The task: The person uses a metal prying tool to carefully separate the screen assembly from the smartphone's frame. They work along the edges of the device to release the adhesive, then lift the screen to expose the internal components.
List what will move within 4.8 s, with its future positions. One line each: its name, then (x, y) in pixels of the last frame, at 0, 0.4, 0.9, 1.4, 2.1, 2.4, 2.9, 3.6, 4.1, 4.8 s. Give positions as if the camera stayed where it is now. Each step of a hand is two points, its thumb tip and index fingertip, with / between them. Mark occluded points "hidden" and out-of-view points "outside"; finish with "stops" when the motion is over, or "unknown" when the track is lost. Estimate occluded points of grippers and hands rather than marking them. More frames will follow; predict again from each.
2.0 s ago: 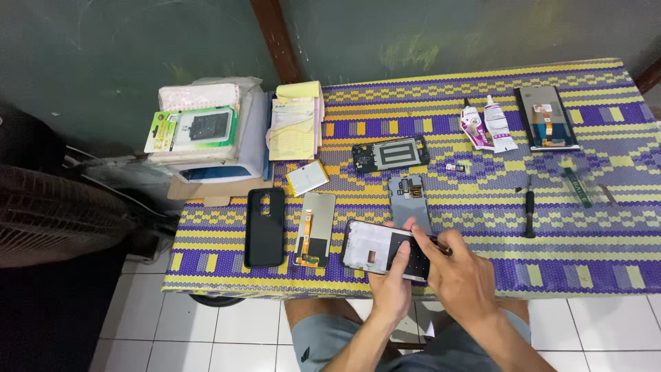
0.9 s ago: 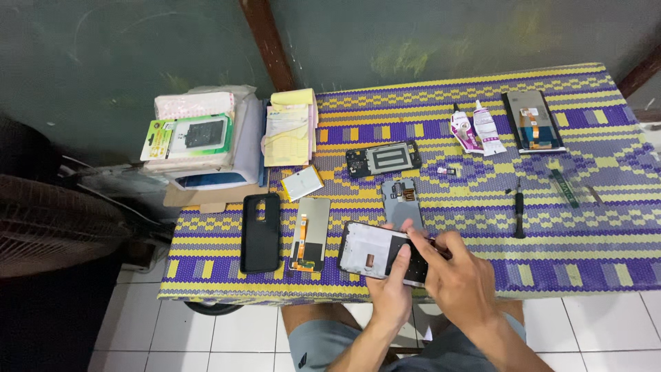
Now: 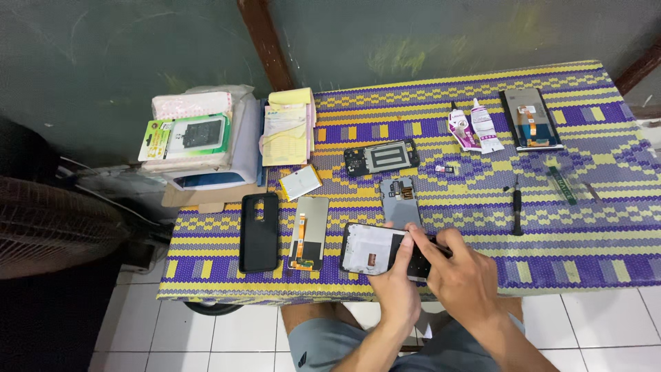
silver and black phone frame: (387, 252) (387, 253) (390, 254) (392, 252) (394, 251) (394, 251) (399, 249) (414, 250) stops
left hand: (408, 245)/(388, 230) (409, 246)/(390, 232) (411, 247)/(394, 231) (409, 245)/(397, 232) (407, 243)/(406, 231) (410, 241)/(402, 231) (411, 243)/(406, 230) (414, 242)/(400, 228) (413, 242)/(405, 229) (411, 242)/(406, 229)
right hand: (443, 254)/(413, 233) (448, 258)/(417, 236) (440, 254)/(416, 234) (440, 255)/(415, 233) (427, 251)/(413, 231) (436, 253)/(416, 232) (428, 247)/(417, 228) (441, 253)/(421, 230) (435, 249)/(417, 229) (432, 251)/(416, 230)

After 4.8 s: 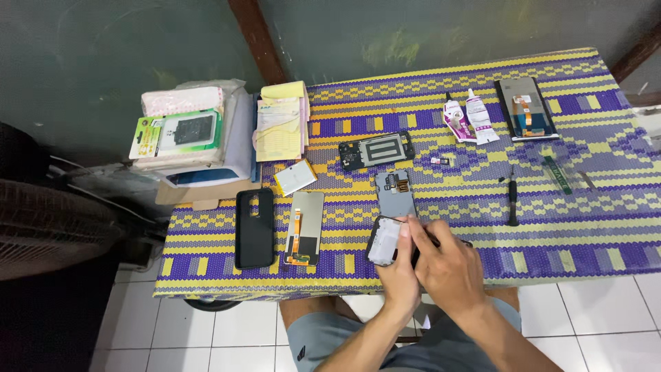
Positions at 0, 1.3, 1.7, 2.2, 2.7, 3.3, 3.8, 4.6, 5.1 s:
right hand: (427, 243)/(410, 223) (433, 249)/(414, 215) (425, 242)/(412, 219) (428, 246)/(412, 220) (425, 246)/(408, 219) (424, 242)/(409, 220) (412, 239)/(405, 220) (413, 242)/(409, 218) (418, 241)/(409, 222)

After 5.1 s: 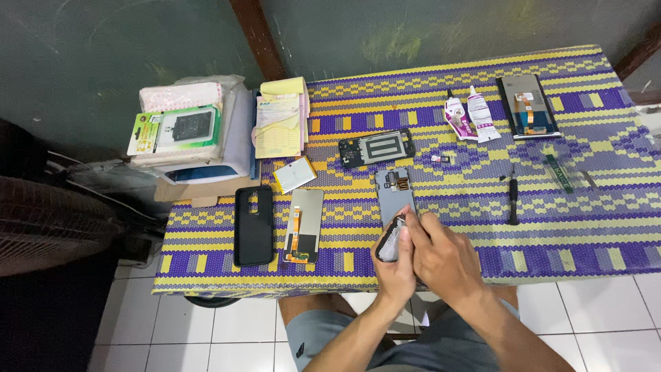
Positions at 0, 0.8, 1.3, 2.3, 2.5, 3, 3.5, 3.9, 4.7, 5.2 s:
silver and black phone frame: (395, 246) (413, 266) (419, 273) (418, 251) (420, 250) (427, 256) (389, 223) (394, 226) (407, 235) (407, 236)
thin metal prying tool: (403, 217) hidden hidden hidden hidden hidden (485, 214) (460, 208) (465, 213) (461, 218)
left hand: (404, 234)/(410, 214) (368, 222)/(402, 206) (394, 230)/(410, 206) (399, 218)/(418, 203) (400, 218)/(417, 202) (416, 223)/(433, 212) (363, 202)/(361, 183) (371, 205)/(368, 187) (381, 217)/(351, 179) (370, 213)/(359, 181)
right hand: (417, 238)/(408, 220) (449, 235)/(478, 255) (434, 219)/(425, 221) (432, 230)/(439, 202) (428, 223)/(432, 200) (432, 216)/(445, 184) (484, 225)/(471, 212) (453, 231)/(451, 207) (468, 228)/(457, 212) (454, 231)/(452, 217)

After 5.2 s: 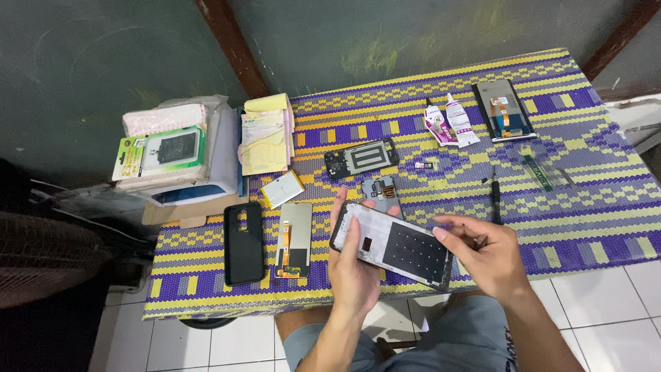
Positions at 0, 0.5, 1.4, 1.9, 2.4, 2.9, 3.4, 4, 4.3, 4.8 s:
silver and black phone frame: (391, 246) (405, 258) (393, 244) (399, 249) stops
thin metal prying tool: (444, 224) (420, 210) (405, 219) (399, 222) (389, 219) (394, 220) stops
left hand: (354, 225)/(342, 194) (381, 235)/(377, 204) (382, 236)/(363, 212) (392, 243)/(377, 222) (392, 237)/(367, 214) (395, 233)/(383, 219) (395, 232)/(388, 223) stops
right hand: (438, 237)/(435, 224) (409, 231)/(411, 208) (433, 248)/(409, 223) (437, 252)/(405, 224) (421, 250)/(394, 220) (422, 238)/(400, 220) (411, 237)/(402, 221) (417, 238)/(403, 220) (418, 235)/(400, 222) (406, 239)/(395, 224)

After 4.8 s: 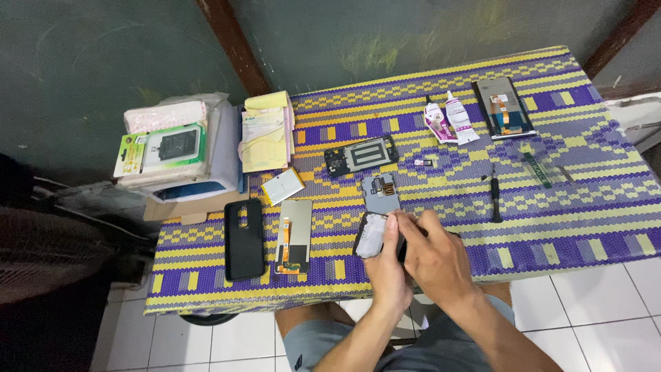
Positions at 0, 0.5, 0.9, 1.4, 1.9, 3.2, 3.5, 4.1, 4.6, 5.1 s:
silver and black phone frame: (400, 241) (392, 238) (394, 242) (388, 242) (378, 238) (367, 239) stops
thin metal prying tool: (393, 215) (409, 217) (409, 219) (408, 220) (428, 217) (417, 226) stops
left hand: (393, 227)/(391, 216) (384, 226)/(379, 212) (384, 231)/(381, 216) (378, 230)/(373, 214) (362, 228)/(358, 213) (386, 239)/(388, 219) (388, 238)/(390, 224) (388, 238)/(392, 222) (394, 239)/(398, 224) (391, 236)/(398, 220)
right hand: (405, 235)/(394, 220) (438, 243)/(415, 218) (438, 240)/(415, 223) (448, 248)/(414, 224) (450, 230)/(427, 218) (450, 252)/(420, 230) (446, 247)/(419, 225) (453, 251)/(419, 228) (448, 251)/(421, 228) (439, 239)/(422, 235)

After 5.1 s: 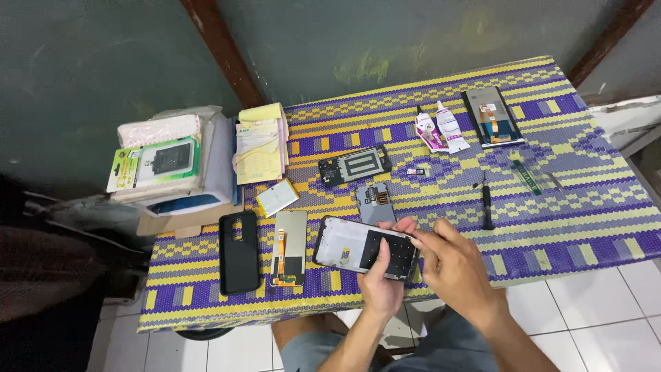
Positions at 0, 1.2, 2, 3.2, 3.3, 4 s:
silver and black phone frame: (366, 249) (381, 242) (391, 255) (388, 251) (389, 251) (394, 258)
thin metal prying tool: (411, 236) (419, 229) (431, 222) (394, 208) stops
left hand: (385, 247)/(391, 231) (403, 248)/(406, 221) (391, 241)/(385, 208) (398, 240)/(385, 210) (397, 241)/(385, 212) (403, 239)/(387, 211)
right hand: (432, 249)/(416, 245) (419, 240)/(419, 241) (436, 247)/(431, 216) (413, 243)/(398, 208) (412, 243)/(396, 208) (422, 242)/(396, 214)

